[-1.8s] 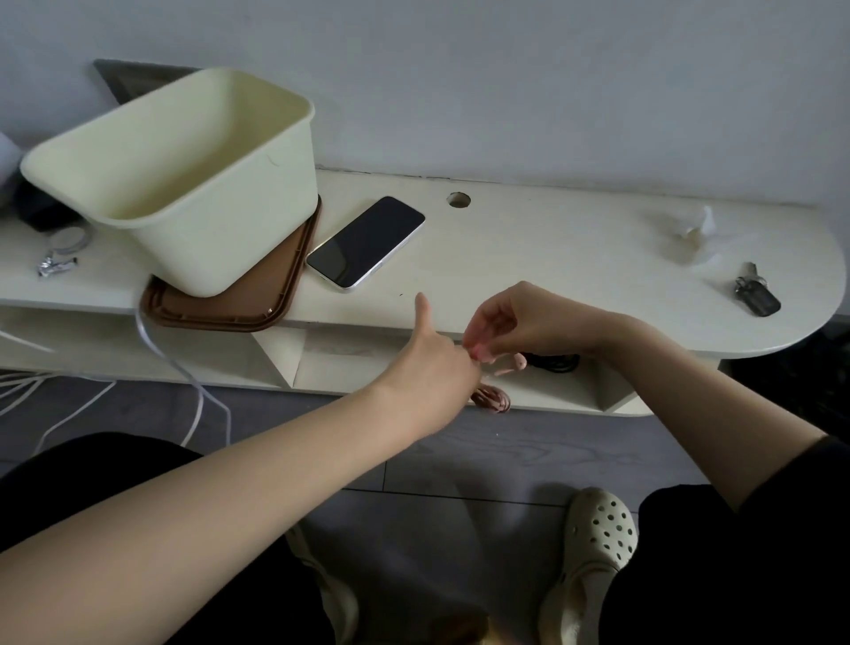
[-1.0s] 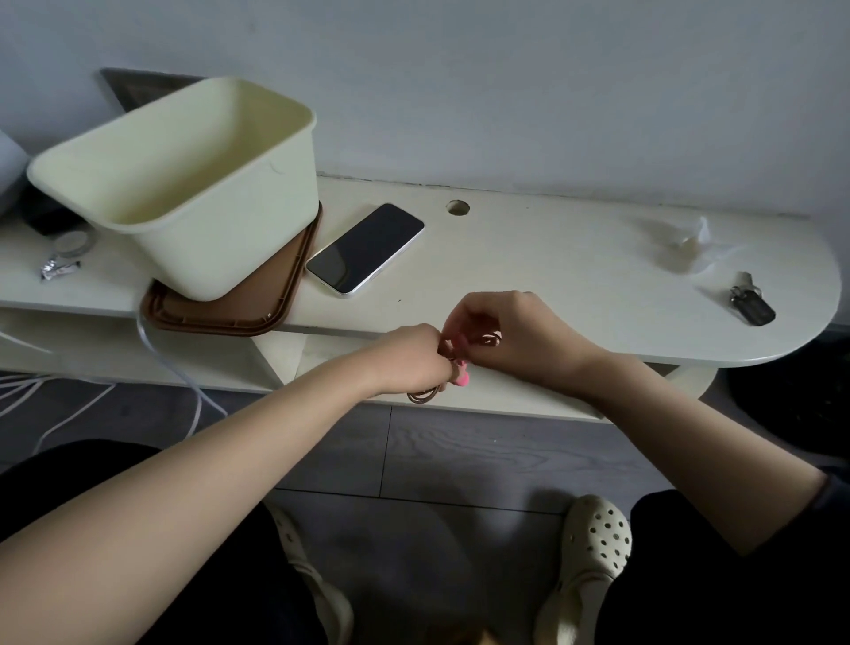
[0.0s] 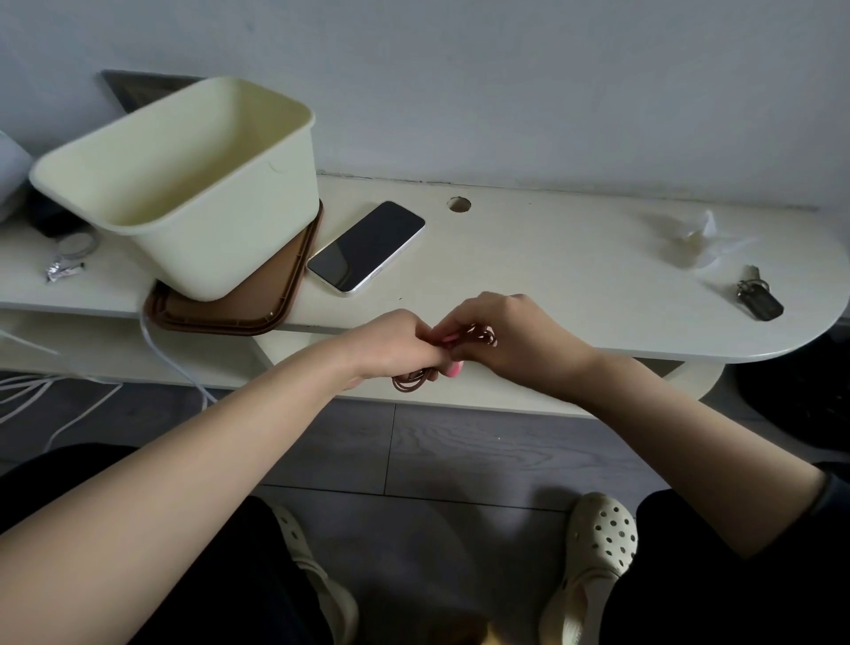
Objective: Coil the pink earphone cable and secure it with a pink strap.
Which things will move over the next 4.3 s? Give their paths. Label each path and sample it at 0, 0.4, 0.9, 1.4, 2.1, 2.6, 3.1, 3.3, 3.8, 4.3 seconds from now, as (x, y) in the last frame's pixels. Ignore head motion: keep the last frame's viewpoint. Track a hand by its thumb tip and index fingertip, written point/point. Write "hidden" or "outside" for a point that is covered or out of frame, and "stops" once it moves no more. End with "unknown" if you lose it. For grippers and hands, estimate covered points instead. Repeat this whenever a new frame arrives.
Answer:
pink earphone cable: (432, 366) (439, 345) (440, 311) (448, 297) (451, 292) (439, 288) (435, 286) (434, 287) (426, 286) (428, 283)
pink strap: (453, 363) (452, 359) (465, 306) (472, 297) (478, 294) (461, 306) (462, 294) (461, 298) (451, 297) (449, 296)
left hand: (459, 367)/(458, 374) (464, 367)/(452, 366) (459, 286)/(448, 262) (438, 310)/(420, 222) (466, 306)/(471, 318) (458, 276)/(467, 309) (455, 278)/(459, 304) (456, 286)/(461, 305) (454, 279)/(466, 301) (449, 272)/(453, 295)
right hand: (451, 350)/(426, 336) (453, 345)/(428, 330) (462, 315)/(451, 295) (473, 306)/(463, 281) (471, 301)/(466, 278) (471, 298)/(448, 280) (468, 292)/(460, 261) (476, 284)/(465, 278) (449, 291)/(456, 273) (455, 288)/(454, 277)

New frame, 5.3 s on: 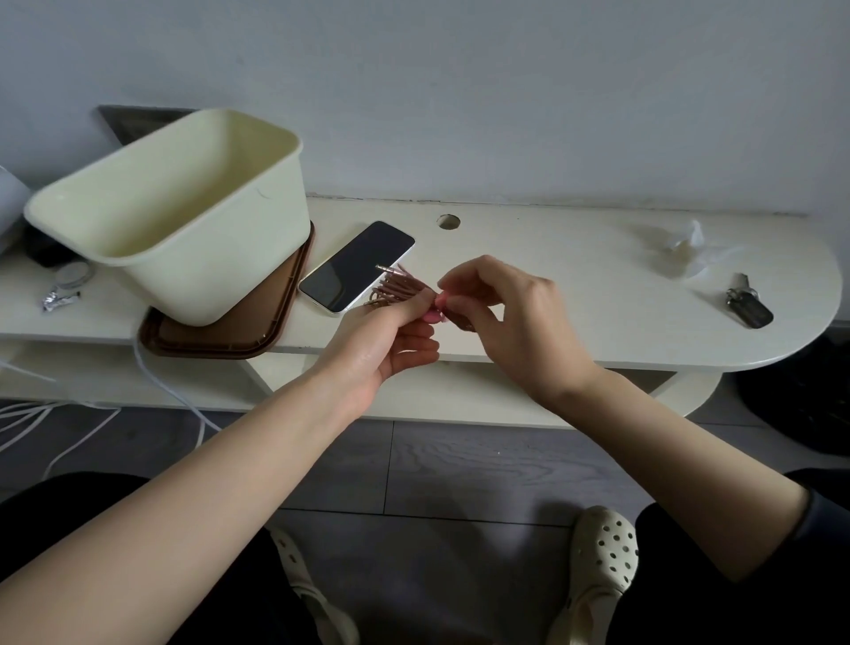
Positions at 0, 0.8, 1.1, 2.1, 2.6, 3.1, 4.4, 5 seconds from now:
pink earphone cable: (414, 294) (406, 292) (411, 296) (414, 277) (386, 260) (232, 212) (244, 195) (283, 224)
pink strap: (436, 311) (428, 315) (436, 319) (430, 301) (405, 249) (264, 202) (281, 195) (323, 212)
left hand: (435, 290)/(442, 311) (430, 291)/(437, 309) (437, 291)/(444, 314) (421, 296)/(433, 290) (244, 247)/(245, 223) (241, 220)/(261, 231) (263, 229)/(283, 223) (310, 263)/(298, 281)
right hand: (451, 294)/(444, 293) (437, 310)/(428, 300) (439, 315)/(438, 302) (425, 314)/(418, 318) (394, 268)/(406, 253) (260, 228)/(266, 224) (274, 212)/(268, 246) (313, 229)/(312, 254)

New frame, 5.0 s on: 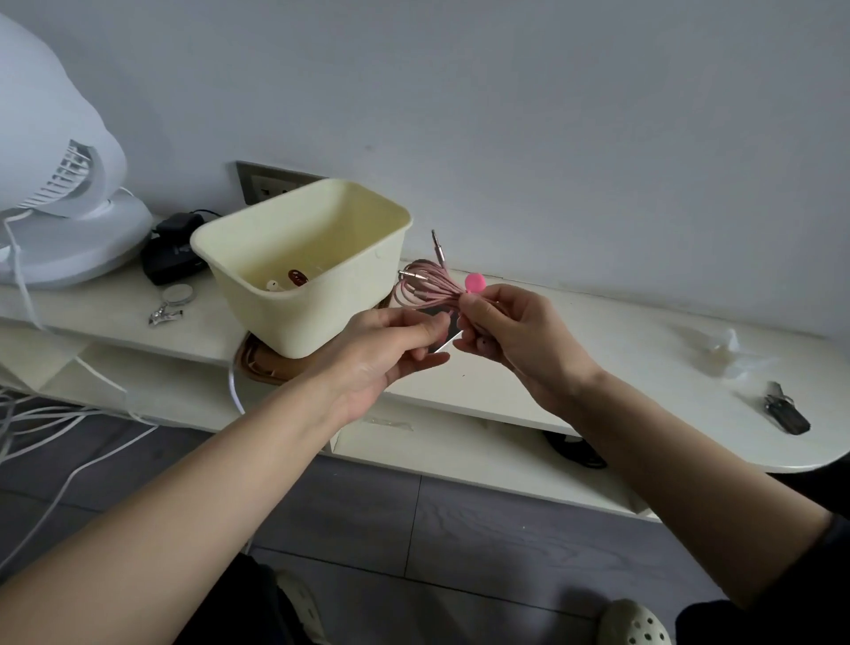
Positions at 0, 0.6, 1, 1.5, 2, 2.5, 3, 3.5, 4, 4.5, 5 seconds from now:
pink earphone cable: (438, 289) (423, 308) (448, 321) (434, 324) (427, 326) (436, 323) (459, 326) (455, 319) (469, 321) (461, 317) (464, 306)
pink strap: (474, 285) (464, 307) (469, 314) (450, 334) (445, 345) (450, 348) (468, 331) (468, 339) (468, 347) (464, 346) (472, 328)
left hand: (449, 322)/(441, 336) (461, 312)/(468, 326) (462, 325)/(460, 336) (459, 343)/(455, 355) (452, 342)/(454, 347) (451, 337)/(462, 346) (466, 342)/(468, 342) (475, 349)/(480, 345) (467, 343)/(475, 342) (460, 334)/(475, 343) (464, 344)/(480, 334)
right hand: (461, 296)/(459, 316) (448, 325)/(458, 325) (460, 313)/(463, 341) (457, 334)/(449, 337) (453, 339)/(447, 335) (461, 345)/(466, 356) (470, 340)/(475, 319) (471, 356)/(465, 349) (477, 340)/(462, 345) (468, 339)/(468, 337) (475, 331)/(469, 325)

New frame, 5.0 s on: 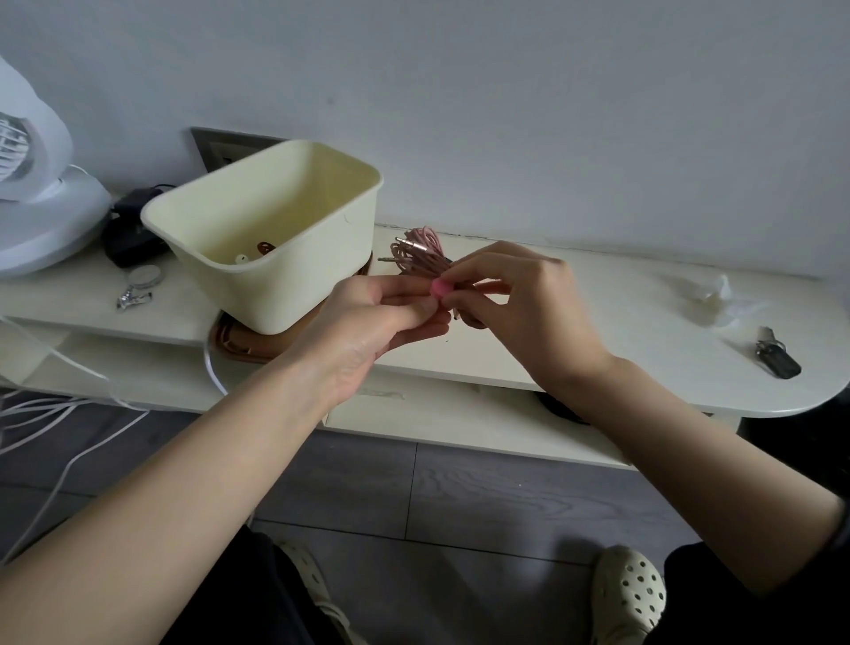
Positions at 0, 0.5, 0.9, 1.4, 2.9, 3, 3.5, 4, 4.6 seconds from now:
pink earphone cable: (432, 266) (440, 274) (445, 280) (441, 289) (453, 289) (454, 289) (452, 287) (440, 283) (455, 297)
left hand: (435, 306)/(449, 295) (439, 285)/(432, 281) (440, 282)/(435, 279) (438, 285)/(440, 305) (441, 286)/(445, 288) (441, 289)/(448, 288) (433, 285)/(444, 292) (440, 298)/(453, 293) (442, 309)/(452, 295)
right hand: (445, 292)/(438, 285) (448, 277)/(444, 284) (455, 276)/(453, 290) (448, 284)/(447, 295) (450, 287)/(439, 319) (452, 289)/(443, 321) (446, 285)/(456, 286) (440, 286)/(436, 293) (421, 286)/(431, 293)

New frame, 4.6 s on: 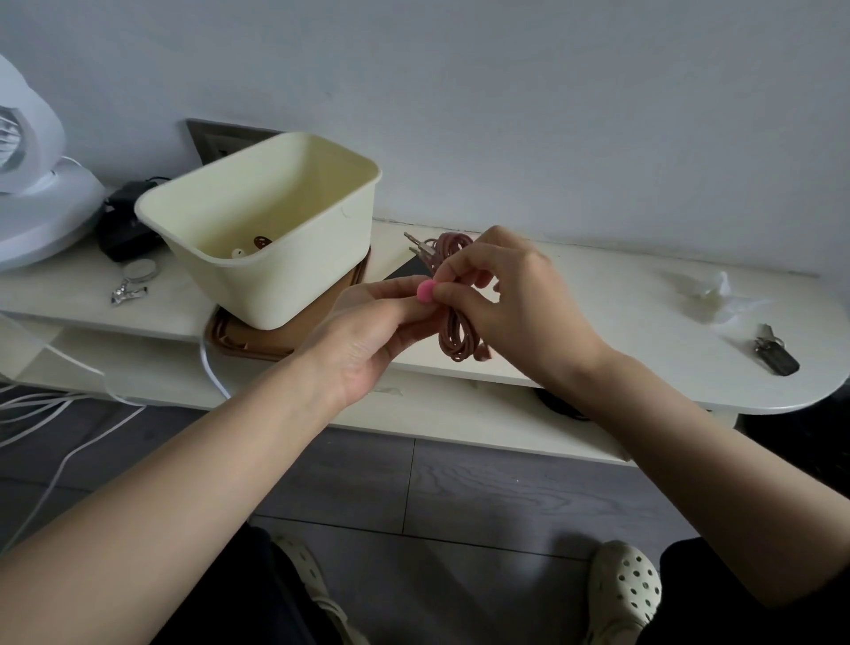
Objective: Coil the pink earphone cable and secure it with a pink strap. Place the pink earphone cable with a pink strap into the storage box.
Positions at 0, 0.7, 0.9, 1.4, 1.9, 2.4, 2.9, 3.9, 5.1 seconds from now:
pink earphone cable: (454, 293) (455, 286) (439, 287) (428, 278) (413, 272) (401, 264) (395, 264) (399, 262) (276, 175)
pink strap: (428, 291) (460, 306) (448, 297) (433, 289) (427, 305) (423, 298) (422, 264) (432, 281) (294, 202)
left hand: (440, 304)/(451, 290) (440, 293)/(446, 287) (432, 298)/(438, 291) (425, 280)/(422, 287) (428, 300)/(435, 286) (422, 275)/(429, 280) (415, 294)/(424, 269) (438, 271)/(440, 260) (253, 228)/(241, 201)
right hand: (419, 281)/(429, 289) (476, 306)/(451, 312) (444, 299)/(439, 295) (448, 282)/(439, 287) (436, 289)/(434, 292) (428, 287)/(425, 295) (422, 279)/(424, 282) (433, 290)/(423, 286) (305, 200)/(308, 196)

